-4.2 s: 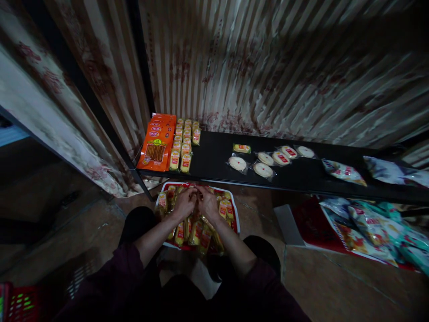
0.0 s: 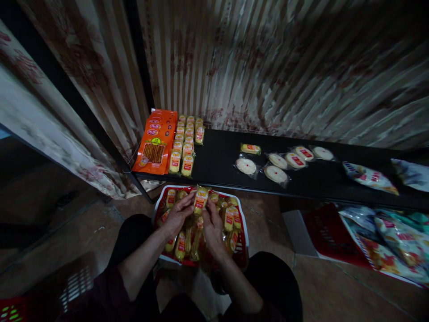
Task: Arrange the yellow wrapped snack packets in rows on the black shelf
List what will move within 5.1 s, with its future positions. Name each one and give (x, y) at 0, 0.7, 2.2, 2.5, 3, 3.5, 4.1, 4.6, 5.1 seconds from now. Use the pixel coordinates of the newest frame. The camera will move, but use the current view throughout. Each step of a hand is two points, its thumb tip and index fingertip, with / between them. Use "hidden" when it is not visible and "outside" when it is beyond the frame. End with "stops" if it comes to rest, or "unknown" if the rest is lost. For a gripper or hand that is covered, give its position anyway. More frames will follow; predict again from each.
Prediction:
yellow wrapped snack packet: (200, 200) (202, 194) (208, 153) (206, 149) (204, 143) (202, 142) stops
left hand: (197, 208)/(197, 193) (197, 202)/(197, 198) (208, 166)/(208, 160) (210, 159)/(208, 152) (213, 155)/(212, 147) (213, 149)/(217, 140) (216, 151)/(216, 142) (214, 149)/(213, 140) (209, 151)/(203, 142)
right hand: (204, 208)/(204, 197) (204, 204)/(206, 194) (209, 162)/(211, 154) (208, 157)/(208, 149) (208, 151)/(207, 145) (205, 149)/(205, 145) (205, 150)/(203, 144) (204, 151)/(202, 144) (203, 142)/(204, 136)

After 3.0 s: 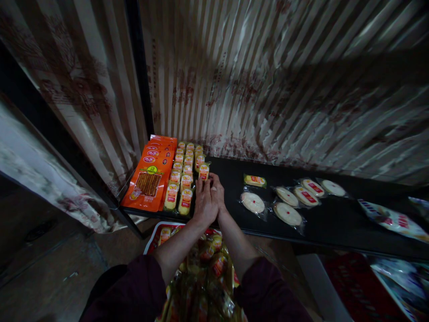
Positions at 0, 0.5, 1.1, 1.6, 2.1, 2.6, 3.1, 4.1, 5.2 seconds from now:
left hand: (214, 189)/(212, 180) (213, 180)/(217, 170) (217, 182)/(216, 171) (214, 180)/(213, 170) (210, 184)/(203, 173) (210, 185)/(203, 174) (214, 188)/(207, 178) (208, 292)/(205, 260) outside/(206, 314)
right hand: (208, 183)/(207, 177) (205, 181)/(205, 176) (204, 181)/(202, 174) (203, 181)/(201, 173) (202, 172)/(203, 164) (202, 170)/(203, 163) (209, 171)/(209, 167) (203, 249)/(195, 245) (211, 288)/(203, 283)

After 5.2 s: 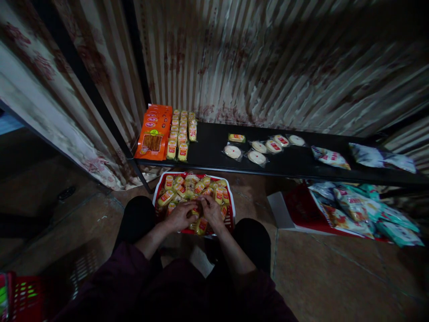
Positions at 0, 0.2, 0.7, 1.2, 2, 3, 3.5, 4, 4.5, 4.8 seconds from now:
yellow wrapped snack packet: hidden (190, 204) (190, 199) (192, 195) (194, 195) (194, 187) stops
left hand: (196, 217)/(200, 210) (194, 205)/(198, 204) (185, 191)/(185, 195) (187, 188)/(188, 189) (192, 200)/(193, 188) (192, 192)/(191, 187) (195, 193)/(192, 187) (192, 193)/(190, 187) (192, 192)/(189, 182) (192, 192)/(191, 185)
right hand: (203, 198)/(198, 198) (203, 197)/(199, 196) (199, 195)/(196, 195) (206, 190)/(202, 188) (199, 192)/(199, 185) stops

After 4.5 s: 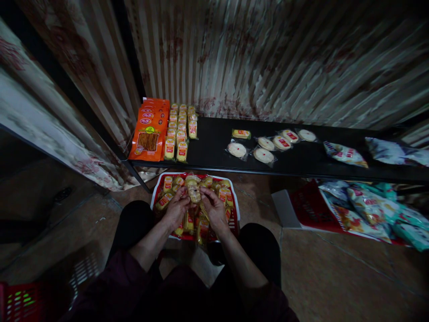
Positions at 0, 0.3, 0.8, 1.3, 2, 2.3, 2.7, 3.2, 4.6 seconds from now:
yellow wrapped snack packet: (194, 192) (193, 191) (191, 192) (191, 190) (195, 189) (198, 189) (200, 184) (204, 169) (200, 141)
left hand: (192, 198)/(189, 186) (192, 198)/(191, 190) (191, 195)/(192, 192) (192, 195)/(191, 190) (194, 198)/(191, 189) (195, 201)/(195, 188) (198, 201)/(199, 186) (200, 183)/(202, 171) (199, 158)/(201, 146)
right hand: (203, 196)/(200, 189) (202, 196)/(199, 190) (199, 199)/(195, 193) (195, 200)/(195, 192) (199, 198)/(199, 194) (197, 199)/(198, 192) (200, 194)/(197, 190) (208, 175)/(208, 169) (203, 148)/(202, 146)

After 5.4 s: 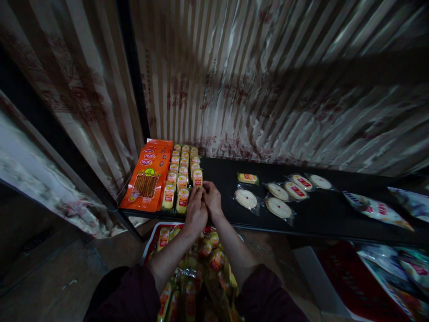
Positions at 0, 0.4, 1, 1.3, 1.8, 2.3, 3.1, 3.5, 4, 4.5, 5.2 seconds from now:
yellow wrapped snack packet: hidden hidden hidden hidden hidden hidden hidden hidden (193, 246) (194, 245) (201, 252)
left hand: (201, 202)/(203, 188) (204, 193)/(203, 185) (204, 192)/(201, 183) (204, 193)/(200, 183) (205, 193)/(198, 184) (207, 202)/(205, 192) (192, 261)/(201, 246) (187, 259)/(192, 245) (189, 254)/(188, 237) (190, 254)/(190, 237) (190, 253)/(195, 240)
right hand: (201, 188)/(200, 184) (203, 190)/(200, 184) (201, 189)/(197, 180) (199, 185)/(199, 179) (200, 187)/(199, 181) (205, 195)/(202, 188) (200, 250)/(191, 237) (195, 253)/(189, 244) (200, 251)/(195, 239) (201, 249)/(197, 237) (205, 242)/(199, 238)

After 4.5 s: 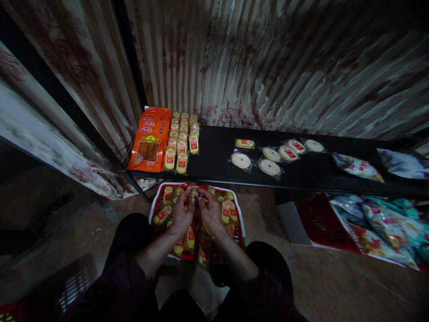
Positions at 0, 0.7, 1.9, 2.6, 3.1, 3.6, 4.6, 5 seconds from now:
yellow wrapped snack packet: (194, 196) (200, 199) (202, 204) (201, 192) (200, 190) (203, 187) (210, 190) (213, 189)
left hand: (192, 202)/(191, 190) (191, 200)/(195, 192) (194, 202)/(198, 193) (196, 198)/(194, 199) (198, 197)/(194, 198) (200, 195)/(196, 195) (203, 207)/(204, 203) (206, 209)/(209, 201)
right hand: (200, 198)/(197, 190) (204, 192)/(199, 191) (204, 193)/(200, 193) (216, 183)/(204, 192) (206, 193)/(204, 189) (211, 191)/(209, 190) (216, 205)/(215, 195) (221, 205)/(221, 198)

